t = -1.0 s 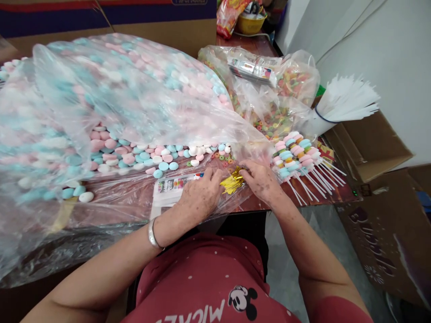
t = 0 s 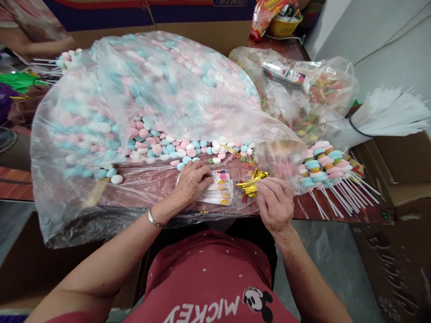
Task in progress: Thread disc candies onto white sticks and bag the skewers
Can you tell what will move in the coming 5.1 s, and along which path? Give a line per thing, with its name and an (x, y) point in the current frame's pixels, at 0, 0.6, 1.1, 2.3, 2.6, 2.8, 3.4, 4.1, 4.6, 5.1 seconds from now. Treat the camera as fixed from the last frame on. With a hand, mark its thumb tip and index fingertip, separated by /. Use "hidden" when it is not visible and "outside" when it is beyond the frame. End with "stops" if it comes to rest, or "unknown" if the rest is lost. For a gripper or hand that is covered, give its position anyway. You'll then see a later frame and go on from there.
bunch of gold twist ties: (253, 185) (261, 182) stops
stack of printed clear wrappers: (210, 188) (219, 188) (203, 184) stops
printed clear wrapper: hidden (218, 176) (222, 185) (226, 209) (233, 206) (238, 211) (233, 203) (211, 196) (207, 203) (204, 206)
pastel candy skewer: hidden hidden hidden hidden hidden hidden (314, 182) (266, 190) (251, 202) (238, 202)
left hand: (211, 178)/(210, 178) (215, 179)/(219, 181) (227, 192)/(223, 197) (232, 199)/(234, 203) (234, 198)/(238, 203) (238, 200)/(240, 205) (235, 198)/(233, 202) (215, 199)/(210, 204) (213, 200)/(206, 208) (217, 208)/(211, 212)
right hand: (260, 192)/(254, 184) (239, 187)/(238, 176) (239, 191)/(234, 190) (252, 197)/(245, 202) (259, 200)/(251, 205) (274, 206)/(266, 202) (329, 197)/(323, 192) (309, 203)/(301, 196) (295, 205)/(286, 201) (280, 198)/(270, 199)

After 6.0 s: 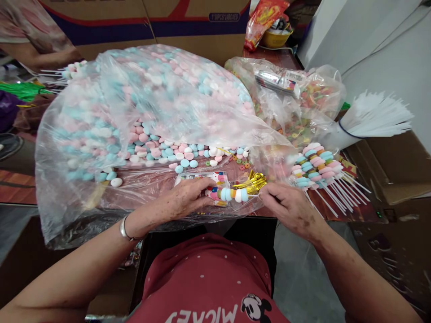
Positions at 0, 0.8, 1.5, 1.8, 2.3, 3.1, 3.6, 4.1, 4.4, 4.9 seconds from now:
printed clear wrapper: (203, 198) (216, 213) (205, 213) (207, 207) (203, 224) (194, 228) (208, 201) (191, 198) (200, 199) (195, 203)
pastel candy skewer: (227, 195) (218, 211) (205, 213) (209, 204) (203, 224) (194, 228) (209, 198) (192, 198) (201, 200) (196, 203)
left hand: (211, 200)/(216, 190) (225, 222)/(226, 216) (219, 189)/(217, 201) (217, 189)/(213, 200) (221, 209)/(217, 213) (222, 207)/(207, 225) (209, 199)/(208, 208) (204, 178)/(198, 183) (212, 180)/(208, 184) (211, 186)/(207, 188)
right hand: (261, 192)/(265, 205) (243, 195)/(244, 200) (225, 193)/(212, 171) (215, 201)/(221, 186) (217, 212)/(216, 201) (222, 214)/(209, 206) (227, 179)/(225, 189) (230, 157)/(228, 160) (218, 178)/(213, 183) (209, 192)/(209, 192)

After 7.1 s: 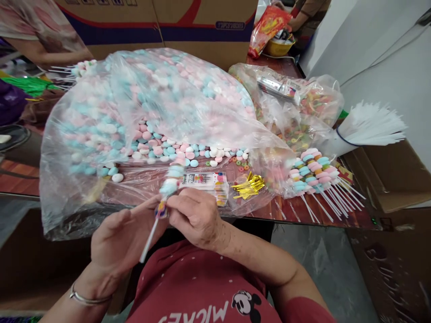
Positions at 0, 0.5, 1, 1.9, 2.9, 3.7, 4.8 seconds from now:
printed clear wrapper: hidden (198, 179) (194, 178) (217, 193) (224, 199) (206, 201) (206, 201)
pastel candy skewer: hidden hidden hidden hidden (298, 181) (250, 194) (251, 193)
right hand: (166, 207)/(160, 212) (210, 173)/(215, 176) (210, 171)/(211, 176) (231, 188)/(231, 196) (304, 199)/(304, 196) (288, 207)/(278, 202) (289, 204)/(279, 200)

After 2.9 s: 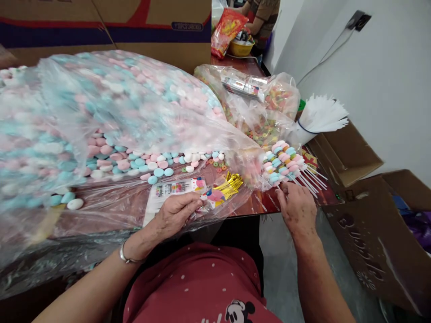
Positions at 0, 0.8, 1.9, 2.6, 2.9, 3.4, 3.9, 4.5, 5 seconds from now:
printed clear wrapper: (202, 203) (184, 209) (184, 208) (184, 212) (184, 213) (184, 212) (183, 217) stops
pastel candy skewer: (271, 171) (227, 193) (228, 192) (221, 207) (219, 202) (216, 205) (210, 212) (209, 213) (206, 213)
left hand: (201, 202)/(202, 209) (186, 206)/(182, 222) (185, 206)/(175, 221) (186, 206)/(175, 220) (184, 210)/(178, 221) (183, 208)/(176, 221) (185, 212)/(180, 221) (189, 227)/(205, 207) (189, 225)/(201, 207)
right hand: (279, 187)/(279, 185) (262, 199)/(252, 196) (263, 196)/(253, 194) (261, 208)/(247, 208) (253, 201)/(246, 203) (250, 203)/(244, 206) (241, 206)/(241, 216) (239, 206)/(240, 215) (236, 205)/(237, 213)

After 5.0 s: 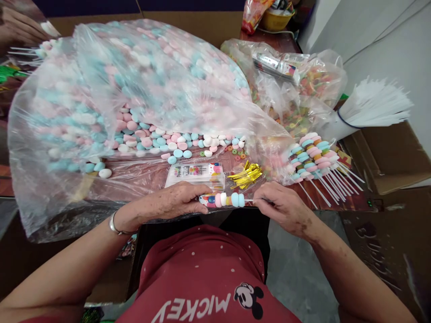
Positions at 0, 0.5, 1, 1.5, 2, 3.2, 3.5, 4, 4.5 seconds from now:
printed clear wrapper: (201, 202) (199, 203) (202, 205) (197, 186) (170, 169) (178, 162) (176, 161) (178, 162) (185, 162)
pastel candy skewer: (224, 200) (223, 201) (217, 204) (208, 187) (185, 180) (188, 170) (188, 171) (189, 172) (192, 168)
left hand: (206, 210)/(219, 194) (211, 215)/(221, 206) (221, 216)/(226, 208) (207, 202)/(214, 176) (169, 151)/(175, 143) (190, 141)/(184, 150) (187, 136)/(180, 149) (195, 146)/(192, 153) (186, 141)/(186, 147)
right hand: (257, 197)/(257, 206) (253, 197)/(254, 207) (241, 200)/(246, 211) (242, 191)/(241, 199) (218, 200)/(217, 211) (211, 192)/(207, 198) (213, 193)/(206, 199) (206, 193)/(203, 202) (216, 189)/(210, 191)

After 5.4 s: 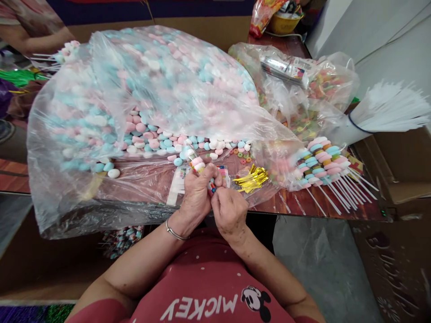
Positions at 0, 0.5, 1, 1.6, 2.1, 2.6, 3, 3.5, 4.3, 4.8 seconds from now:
printed clear wrapper: (199, 168) (196, 173) (188, 167) (199, 162) (187, 175) (182, 212) (199, 212) (194, 225) (208, 212) (202, 216)
pastel candy skewer: (199, 168) (196, 173) (188, 167) (199, 162) (187, 175) (183, 213) (199, 212) (194, 225) (209, 211) (202, 216)
left hand: (219, 164)/(211, 170) (201, 154)/(200, 156) (208, 158)/(202, 160) (221, 156)/(219, 162) (202, 169)/(203, 164) unknown
right hand: (217, 191)/(212, 198) (218, 194)/(214, 192) (219, 190)/(214, 195) (231, 180)/(225, 169) (212, 188)/(201, 186) (208, 199)/(207, 195) (214, 199)/(215, 204) (227, 206)/(212, 201) (246, 196)/(242, 194) (252, 168)/(249, 169)

